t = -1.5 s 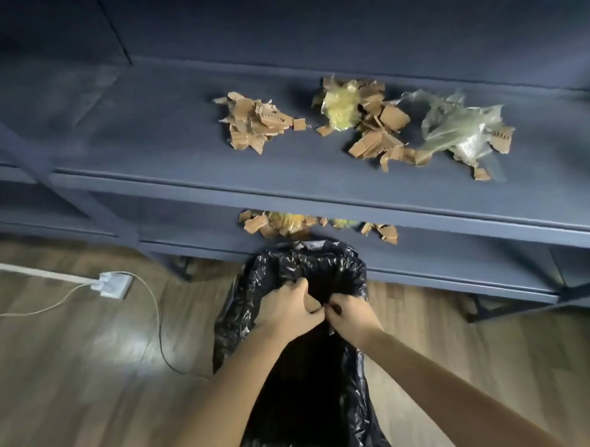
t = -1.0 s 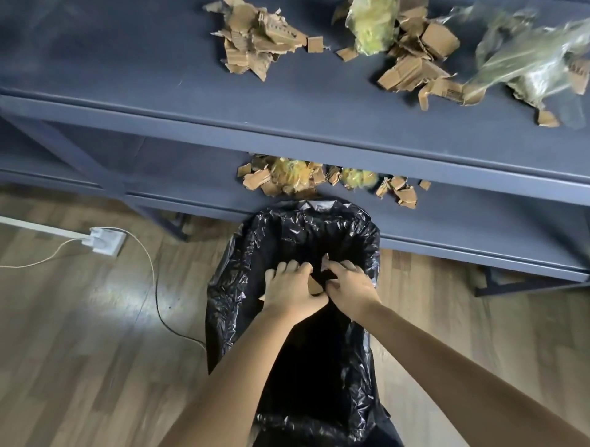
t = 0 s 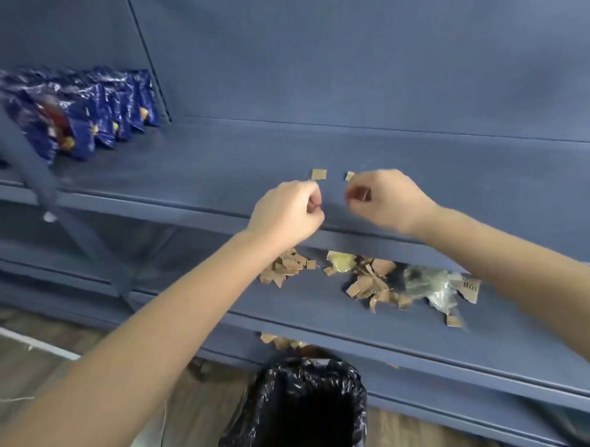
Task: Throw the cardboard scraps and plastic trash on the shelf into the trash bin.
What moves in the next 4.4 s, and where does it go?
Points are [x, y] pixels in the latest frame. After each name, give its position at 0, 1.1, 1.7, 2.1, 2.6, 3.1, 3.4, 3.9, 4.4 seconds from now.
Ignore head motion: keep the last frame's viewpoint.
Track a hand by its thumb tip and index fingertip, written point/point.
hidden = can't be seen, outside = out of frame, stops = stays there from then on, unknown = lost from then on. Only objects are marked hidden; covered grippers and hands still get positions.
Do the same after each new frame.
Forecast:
left hand: [314, 209]/[319, 204] [332, 177]/[328, 176] [335, 235]/[328, 234] [324, 342]/[319, 338] [297, 438]/[295, 428] outside outside/[302, 442] [380, 370]/[378, 343] [406, 317]/[398, 276]
right hand: [350, 200]/[345, 200] [361, 174]/[349, 177] [354, 231]/[343, 233] [332, 339]/[314, 332] [309, 439]/[298, 433] outside outside/[301, 445] [415, 338]/[410, 314] [445, 310]/[456, 267]

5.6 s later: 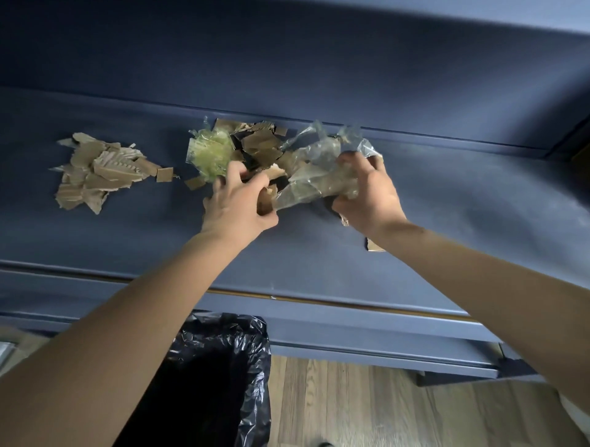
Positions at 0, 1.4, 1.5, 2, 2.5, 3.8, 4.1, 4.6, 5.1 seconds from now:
crumpled clear plastic bag: [323, 170] outside outside outside [179, 413] hidden hidden hidden hidden
bunch of torn cardboard pieces: [266, 194] [120, 437] [123, 446] outside hidden hidden hidden hidden hidden
crumpled yellow plastic wrapper: [211, 152] [211, 152] [211, 152] [211, 152] [211, 152] [211, 152] [211, 152] [233, 165] [226, 177]
small cardboard piece: [374, 245] [374, 245] [374, 245] hidden hidden [374, 245] [373, 247] [345, 234] hidden
left hand: [272, 209]/[265, 184] [138, 446]/[132, 407] outside/[133, 417] outside [131, 445]/[144, 425] [250, 216]/[241, 179] [251, 186]/[227, 118] [243, 182]/[233, 167] [243, 200]/[233, 180]
right hand: [340, 197]/[334, 158] outside/[147, 441] outside/[155, 441] outside/[172, 431] outside/[185, 392] [378, 248]/[361, 236] [373, 245]/[360, 238] [338, 236]/[330, 226] [264, 165]/[256, 145]

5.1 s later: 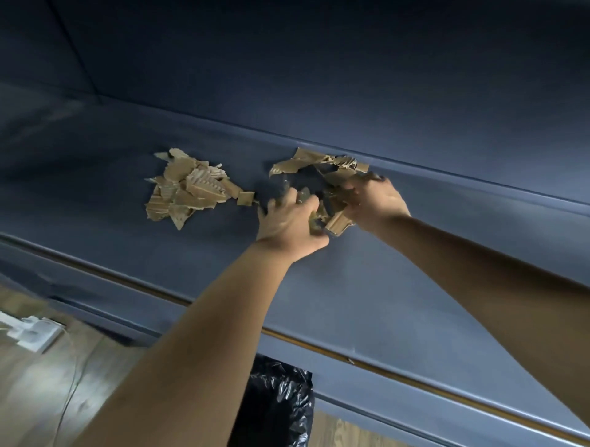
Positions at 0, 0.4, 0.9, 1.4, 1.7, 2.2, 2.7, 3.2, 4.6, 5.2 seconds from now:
crumpled yellow plastic wrapper: [309, 210] [304, 220] [279, 256] [191, 357] outside outside hidden hidden hidden hidden
bunch of flat cardboard strips: [338, 218] [332, 216] [330, 240] [306, 342] outside outside hidden hidden hidden hidden
pile of torn cardboard scraps: [190, 186] [190, 186] [190, 186] [190, 186] [190, 186] [190, 186] [190, 186] [190, 186] [235, 185] [235, 231]
left hand: [321, 237]/[312, 213] [317, 234]/[307, 212] [293, 265]/[284, 239] [227, 382]/[225, 335] outside/[202, 445] outside outside/[187, 418] [235, 232]/[227, 187] [218, 205]/[228, 194] [194, 274]/[206, 257]
right hand: [347, 202]/[340, 180] [322, 225]/[325, 197] [340, 243]/[329, 234] [290, 353]/[274, 345] outside outside [237, 356]/[220, 346] [303, 200]/[328, 170] [248, 197]/[255, 158] [306, 211]/[313, 175]

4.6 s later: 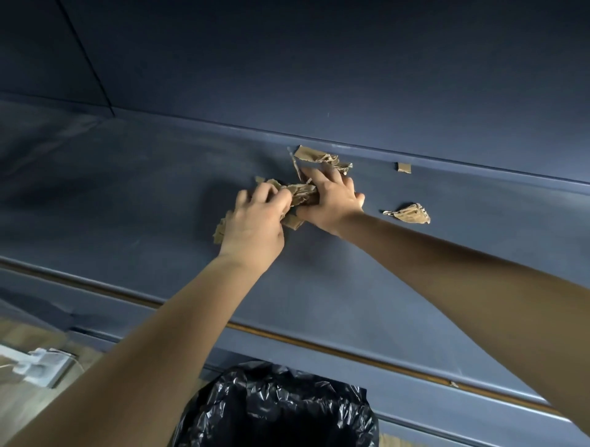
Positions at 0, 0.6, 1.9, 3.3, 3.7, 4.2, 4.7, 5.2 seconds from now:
pile of torn cardboard scraps: [281, 195] [308, 248] outside [285, 419] [284, 406] [269, 436] outside hidden
handful of brown cardboard scraps: hidden [226, 253] [216, 278] [243, 299] [285, 279] outside outside hidden
left hand: [268, 219]/[279, 206] [266, 300]/[292, 281] outside outside outside outside outside outside
right hand: [295, 208]/[298, 165] [361, 219]/[363, 179] [219, 246]/[241, 198] [259, 276]/[249, 258] [292, 256]/[301, 241] outside outside outside

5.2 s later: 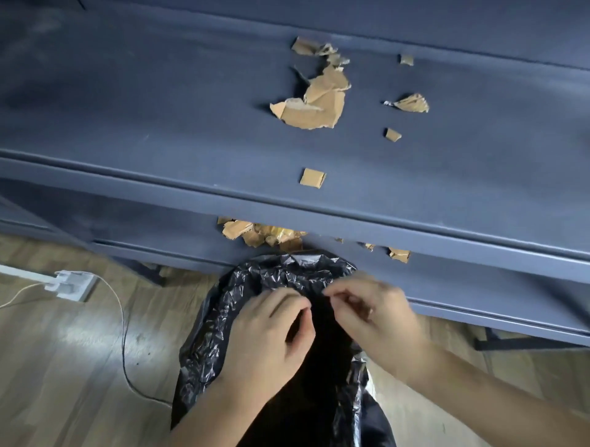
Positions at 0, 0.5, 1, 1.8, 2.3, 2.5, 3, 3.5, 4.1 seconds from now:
bunch of large flat cardboard scraps: [316, 103] [316, 103] [340, 87] [341, 98] [340, 96] [341, 97] [342, 90] stops
small ragged cardboard scraps: [411, 103] [411, 103] [411, 103] [411, 103] [411, 103] [411, 103] [411, 103] [374, 96] hidden
left hand: [308, 309]/[309, 312] [334, 167]/[307, 109] [349, 106]/[326, 60] [350, 102]/[336, 70] [350, 103]/[331, 51] [348, 104]/[334, 63] [349, 108]/[336, 89] stops
right hand: [331, 298]/[318, 296] [372, 141]/[402, 78] [368, 87]/[394, 54] [312, 54]/[322, 36] [332, 37]/[339, 16] [324, 57]/[321, 51] [379, 58]/[376, 55] [370, 97]/[369, 98] [368, 74]/[366, 76]

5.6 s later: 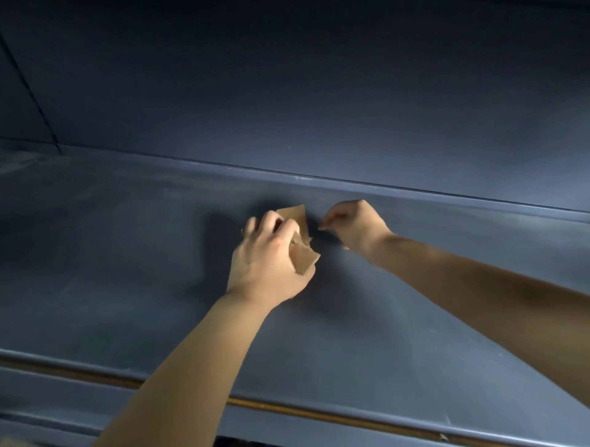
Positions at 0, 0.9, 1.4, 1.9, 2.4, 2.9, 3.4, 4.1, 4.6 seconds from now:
bunch of large flat cardboard scraps: [298, 243] [253, 320] [234, 347] [241, 330] [231, 324] outside outside outside outside
small ragged cardboard scraps: hidden [283, 248] [271, 236] [257, 222] [256, 255] hidden hidden hidden hidden
left hand: [309, 256]/[292, 241] [262, 346]/[254, 318] [237, 384]/[234, 347] [247, 361]/[233, 329] [235, 363]/[224, 330] outside outside outside outside
right hand: [336, 228]/[321, 231] [280, 261]/[305, 269] [277, 238]/[290, 229] [253, 231]/[273, 223] [287, 266]/[281, 259] outside outside outside outside

